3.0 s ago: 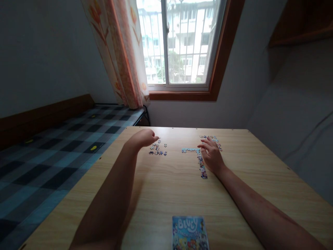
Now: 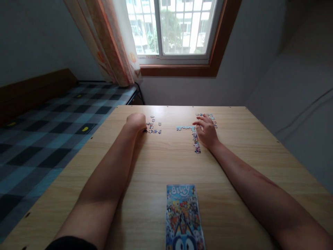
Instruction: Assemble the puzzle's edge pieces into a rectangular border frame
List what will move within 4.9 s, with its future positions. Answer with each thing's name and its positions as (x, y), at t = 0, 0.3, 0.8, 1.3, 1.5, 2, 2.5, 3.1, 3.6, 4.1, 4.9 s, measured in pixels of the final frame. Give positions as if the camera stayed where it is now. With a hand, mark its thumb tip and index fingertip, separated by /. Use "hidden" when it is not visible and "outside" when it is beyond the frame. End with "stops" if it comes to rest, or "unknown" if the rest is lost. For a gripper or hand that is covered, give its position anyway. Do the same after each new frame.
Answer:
left hand: (146, 131)/(143, 125) (148, 131)/(144, 125) (148, 130)/(143, 126) (146, 123)/(141, 125) (142, 116)/(140, 123) (143, 117)/(143, 121) (137, 114)/(138, 119) (139, 115)/(139, 120) (139, 117)/(140, 120) (139, 121)/(146, 118) (141, 122)/(145, 123)

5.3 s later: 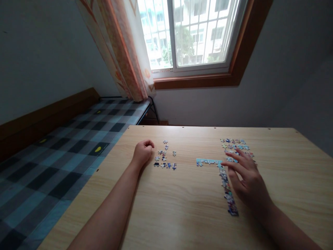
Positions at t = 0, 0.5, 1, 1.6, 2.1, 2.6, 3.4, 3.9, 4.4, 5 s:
left hand: (149, 149)/(152, 149) (158, 156)/(154, 156) (153, 158)/(154, 157) (150, 156)/(153, 154) (150, 158)/(154, 155) (150, 157)/(153, 150) (150, 152)/(150, 150) (151, 153)/(153, 150) (150, 153)/(152, 151) (153, 155)/(155, 152)
right hand: (230, 170)/(222, 166) (231, 169)/(224, 166) (231, 168)/(223, 165) (231, 167)/(223, 165) (231, 166)/(223, 164) (233, 170)/(225, 166) outside outside (224, 153)/(216, 149) (219, 166)/(212, 160)

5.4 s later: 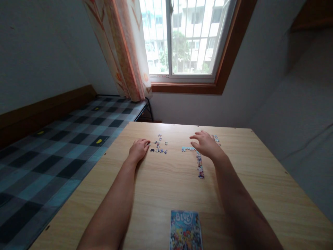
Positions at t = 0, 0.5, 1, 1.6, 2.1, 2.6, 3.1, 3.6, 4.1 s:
small light-blue puzzle edge piece: (149, 144) (149, 145) (178, 148) (183, 149) (184, 151) (184, 151) (183, 151) (183, 151) hidden
left hand: (149, 145)/(150, 143) (148, 144)/(147, 144) (177, 146)/(179, 146) (182, 149)/(184, 149) (183, 151)/(183, 150) (184, 152)/(185, 152) (183, 153)/(184, 153) (182, 150)/(183, 150) (183, 149)/(183, 151)
right hand: (192, 143)/(190, 139) (192, 139)/(189, 136) (189, 146)/(185, 143) (186, 147)/(185, 146) (186, 147)/(186, 147) (186, 147)/(185, 147) (186, 147)/(185, 147) (201, 131)/(200, 131) (209, 131)/(208, 130)

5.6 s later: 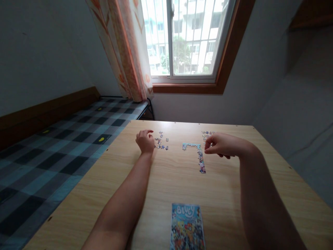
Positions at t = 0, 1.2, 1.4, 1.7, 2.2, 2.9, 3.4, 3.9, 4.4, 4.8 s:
small multicolored puzzle edge piece: (167, 140) (167, 139) (170, 138) (182, 139) (184, 141) (185, 142) (186, 148) stops
left hand: (149, 136)/(152, 132) (167, 141)/(168, 140) (170, 138)/(170, 139) (182, 139)/(181, 136) (182, 141)/(183, 138) (184, 143)/(185, 141) (181, 147)/(184, 148) stops
right hand: (206, 153)/(208, 155) (201, 153)/(196, 149) (198, 149)/(193, 145) (190, 142)/(187, 139) (188, 144)/(187, 142) (189, 143)/(188, 144) (191, 150)/(189, 151) (189, 150)/(187, 151) stops

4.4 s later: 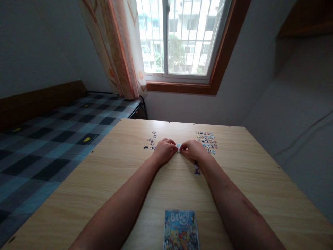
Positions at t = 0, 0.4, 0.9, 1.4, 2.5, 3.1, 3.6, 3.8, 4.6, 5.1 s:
left hand: (177, 150)/(179, 151) (177, 150)/(179, 151) (178, 149)/(178, 150) (173, 138)/(174, 139) (181, 148)/(177, 151) (175, 144)/(172, 149) (171, 147)/(174, 149) (173, 149)/(177, 150) (173, 149)/(175, 153) (173, 148)/(174, 150)
right hand: (181, 151)/(180, 152) (181, 151)/(180, 152) (183, 147)/(182, 147) (188, 140)/(187, 141) (195, 140)/(198, 148) (201, 145)/(200, 154) (198, 146)/(192, 146) (193, 148)/(188, 149) (192, 150)/(187, 151) (195, 148)/(194, 157)

